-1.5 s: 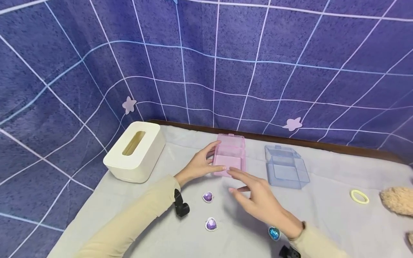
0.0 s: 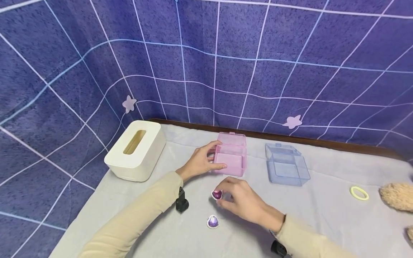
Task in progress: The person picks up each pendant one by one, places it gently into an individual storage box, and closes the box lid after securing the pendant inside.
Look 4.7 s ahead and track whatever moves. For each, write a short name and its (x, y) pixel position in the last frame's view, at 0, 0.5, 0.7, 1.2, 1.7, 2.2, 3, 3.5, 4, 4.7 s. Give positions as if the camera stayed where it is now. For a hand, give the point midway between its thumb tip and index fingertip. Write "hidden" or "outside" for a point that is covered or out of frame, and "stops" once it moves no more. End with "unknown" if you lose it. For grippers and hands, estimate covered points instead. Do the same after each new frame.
purple heart pendant: (217, 194) (230, 170) (230, 161) (227, 154) (223, 156) (222, 160) stops
right hand: (212, 197) (225, 173) (226, 163) (222, 156) (219, 158) (219, 162) (225, 157) (217, 196) (205, 225) (207, 225)

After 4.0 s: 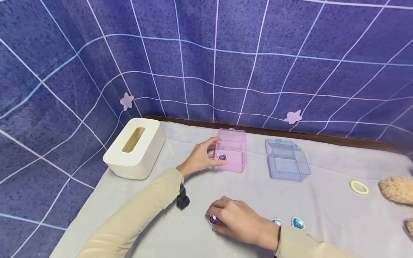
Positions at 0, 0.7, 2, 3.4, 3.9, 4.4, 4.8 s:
purple heart pendant: (214, 219) (213, 221) (232, 148) (233, 159) stops
left hand: (220, 152) (220, 152) (220, 152) (219, 153) (219, 152) (227, 139) (271, 139)
right hand: (206, 222) (208, 222) (225, 150) (229, 162) (229, 162) (252, 161) (279, 186)

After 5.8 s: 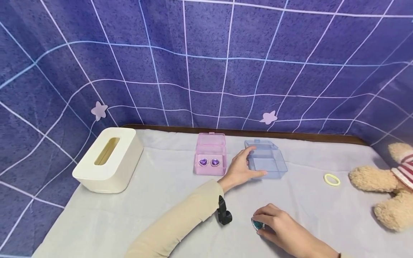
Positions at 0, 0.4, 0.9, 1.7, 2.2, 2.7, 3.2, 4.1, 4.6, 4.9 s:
teal heart pendant: (258, 224) (258, 225) (263, 205) (266, 157) (259, 161) (257, 163) (259, 162) (256, 164) stops
right hand: (250, 225) (249, 227) (255, 208) (258, 160) (252, 162) (251, 164) (252, 164) (269, 199) (270, 226) (270, 226)

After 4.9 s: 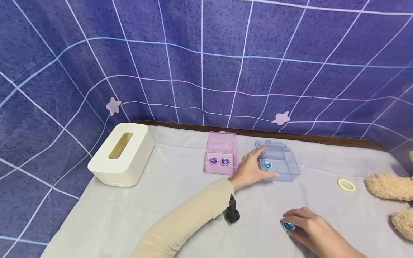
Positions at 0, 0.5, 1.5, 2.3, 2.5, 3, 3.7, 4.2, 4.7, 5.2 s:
teal heart pendant: (288, 226) (287, 225) (287, 168) (278, 164) (278, 166) stops
right hand: (281, 228) (279, 228) (281, 169) (273, 165) (274, 169) (274, 171) (283, 140) (280, 144) (288, 128) (290, 136)

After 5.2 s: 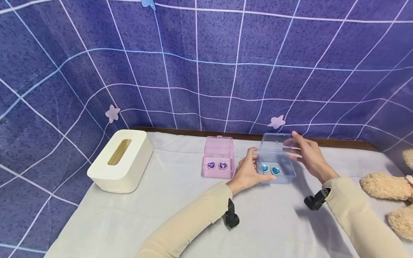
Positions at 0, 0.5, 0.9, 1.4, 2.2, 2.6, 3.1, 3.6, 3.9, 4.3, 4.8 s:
left hand: (262, 162) (267, 164) (266, 162) (266, 162) (263, 150) (223, 140) (204, 155) (205, 158) stops
right hand: (284, 138) (286, 159) (283, 163) (281, 163) (280, 153) (252, 132) (232, 143) (229, 146) (229, 139) (226, 132) (226, 141)

